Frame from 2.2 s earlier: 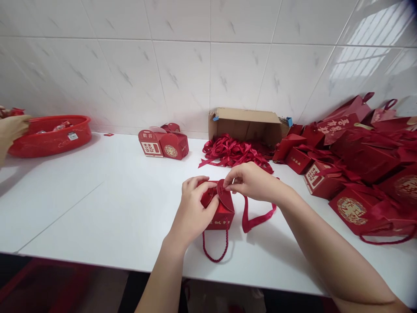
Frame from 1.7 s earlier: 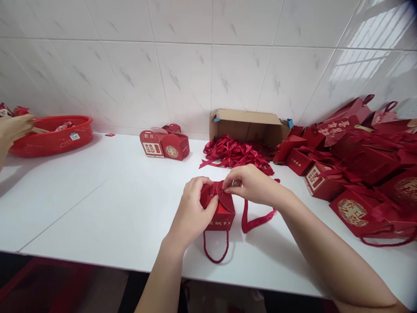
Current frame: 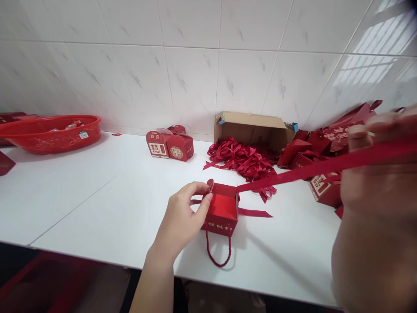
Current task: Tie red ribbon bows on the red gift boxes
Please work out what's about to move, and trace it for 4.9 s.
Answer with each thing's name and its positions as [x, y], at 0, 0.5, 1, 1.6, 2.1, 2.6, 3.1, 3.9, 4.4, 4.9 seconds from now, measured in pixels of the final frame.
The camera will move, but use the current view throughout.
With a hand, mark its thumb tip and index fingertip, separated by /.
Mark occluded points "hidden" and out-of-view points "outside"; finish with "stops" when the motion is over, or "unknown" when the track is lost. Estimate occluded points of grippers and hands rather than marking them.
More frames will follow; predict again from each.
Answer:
red gift box with cord handle: [221, 213] [223, 213] [227, 218] [228, 221] [233, 223] [234, 227] [233, 221] [236, 247] [235, 243] [235, 242]
red satin ribbon: hidden [246, 217] [245, 221] [245, 222] [251, 223] [251, 221] [253, 222] [252, 223] [236, 216] [237, 213]
left hand: [211, 196]/[212, 190] [206, 186]/[205, 191] [209, 190]/[207, 195] [213, 191]/[211, 193] [213, 186]/[211, 195] [216, 185]/[210, 194] [210, 185]/[207, 188] [210, 215]/[197, 226] [204, 242]/[210, 219] [178, 206]/[182, 204]

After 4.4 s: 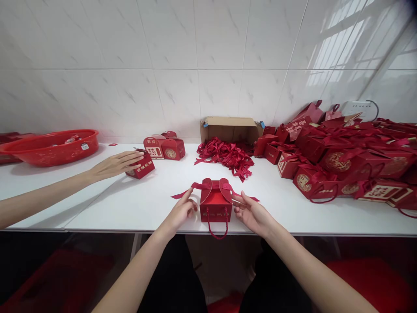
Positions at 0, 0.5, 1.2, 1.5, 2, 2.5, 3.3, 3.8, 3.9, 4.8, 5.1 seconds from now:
red gift box with cord handle: [216, 203] [216, 202] [215, 208] [216, 210] [219, 209] [217, 216] [215, 212] stops
red satin ribbon: [216, 186] [216, 184] [231, 163] [234, 157] [236, 157] [235, 170] [213, 164] [210, 166] [213, 184] [213, 191] [214, 192]
left hand: [195, 204]/[198, 191] [175, 183]/[178, 181] [188, 121]/[192, 122] [205, 126]/[207, 124] [201, 119]/[201, 118] [203, 130]/[205, 129] [210, 153]/[209, 146] [184, 160]/[179, 147] [168, 176]/[165, 165] [211, 198]/[214, 190] [211, 199]/[215, 192]

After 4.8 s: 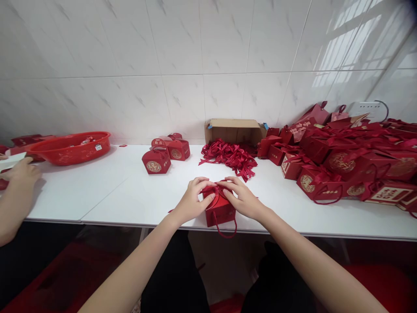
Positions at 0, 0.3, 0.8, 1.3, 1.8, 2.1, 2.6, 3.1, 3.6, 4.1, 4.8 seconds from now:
red satin ribbon: [216, 189] [217, 189] [218, 190] [218, 191] [219, 192] [228, 187] [228, 179] [222, 183] [217, 185] [210, 184] [216, 184]
left hand: [214, 195]/[217, 188] [214, 196]/[218, 190] [209, 190]/[200, 196] [207, 188]/[196, 198] [205, 189]/[201, 187] [226, 201]/[224, 183] [224, 180]/[223, 166] [218, 181]/[216, 168] [205, 188]/[200, 193] [204, 182]/[204, 184] [213, 188]/[210, 184]
right hand: [225, 190]/[216, 184] [226, 192]/[218, 189] [226, 189]/[233, 196] [231, 187]/[238, 193] [235, 183]/[241, 197] [239, 181]/[241, 188] [234, 179]/[228, 179] [220, 183]/[218, 187] [220, 182]/[219, 187] [217, 186]/[214, 190] [216, 184]/[221, 196]

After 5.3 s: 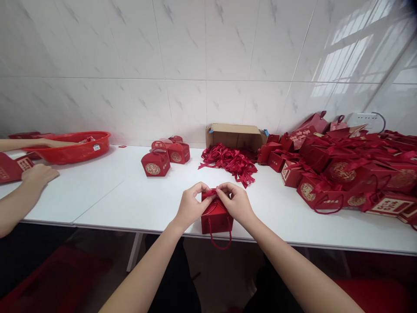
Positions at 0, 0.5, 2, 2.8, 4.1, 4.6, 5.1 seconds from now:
red satin ribbon: [213, 193] [214, 192] [219, 207] [218, 208] [221, 208] [226, 205] [226, 205]
left hand: [213, 195]/[209, 196] [211, 194]/[209, 196] [216, 198]/[223, 200] [211, 199]/[214, 201] [222, 199]/[207, 202] [227, 197]/[218, 201] [227, 199]/[220, 201]
right hand: [217, 190]/[216, 192] [220, 194]/[216, 196] [224, 197]/[224, 188] [232, 200]/[215, 208] [230, 206]/[217, 212] [230, 197]/[233, 194] [233, 196]/[235, 194]

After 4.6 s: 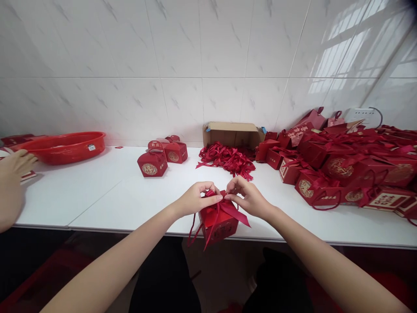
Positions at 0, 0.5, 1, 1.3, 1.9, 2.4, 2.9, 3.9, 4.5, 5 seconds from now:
red gift box with cord handle: [219, 220] [220, 219] [219, 220] [220, 221] [220, 220] [222, 219] [221, 219] [222, 220] [221, 219] [259, 185]
red satin ribbon: [222, 204] [223, 205] [223, 204] [224, 205] [225, 203] [225, 203] [224, 203] [225, 206] [219, 208] [259, 174]
left hand: [223, 196]/[214, 201] [223, 198]/[216, 200] [223, 201]/[215, 204] [224, 201]/[211, 205] [223, 200]/[208, 204] [225, 198]/[213, 204] [225, 199]/[215, 203] [225, 204]/[210, 205] [212, 181]/[219, 196] [204, 204]/[202, 194]
right hand: [227, 196]/[230, 193] [229, 195]/[232, 193] [231, 195]/[233, 196] [232, 195]/[235, 197] [232, 196]/[236, 197] [237, 194]/[238, 197] [233, 199]/[231, 196] [238, 193]/[242, 198] [233, 236]/[226, 181] [258, 186]/[277, 164]

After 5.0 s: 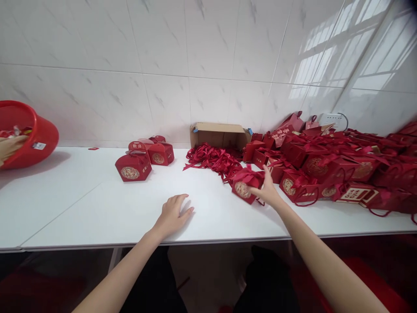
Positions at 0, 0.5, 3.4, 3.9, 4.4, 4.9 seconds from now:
red gift box with cord handle: [247, 186] [259, 170] stops
red satin ribbon: [247, 176] [263, 161] stops
red gift box with cord handle: [134, 167] [134, 167] [134, 167] [138, 165] [164, 177] [176, 182]
red satin ribbon: hidden hidden hidden hidden [232, 168] [224, 153]
right hand: [247, 188]/[264, 166] [249, 187]/[256, 179] [248, 191]/[245, 184] [232, 188]/[227, 189] [228, 166]/[228, 168] [230, 123]/[229, 121]

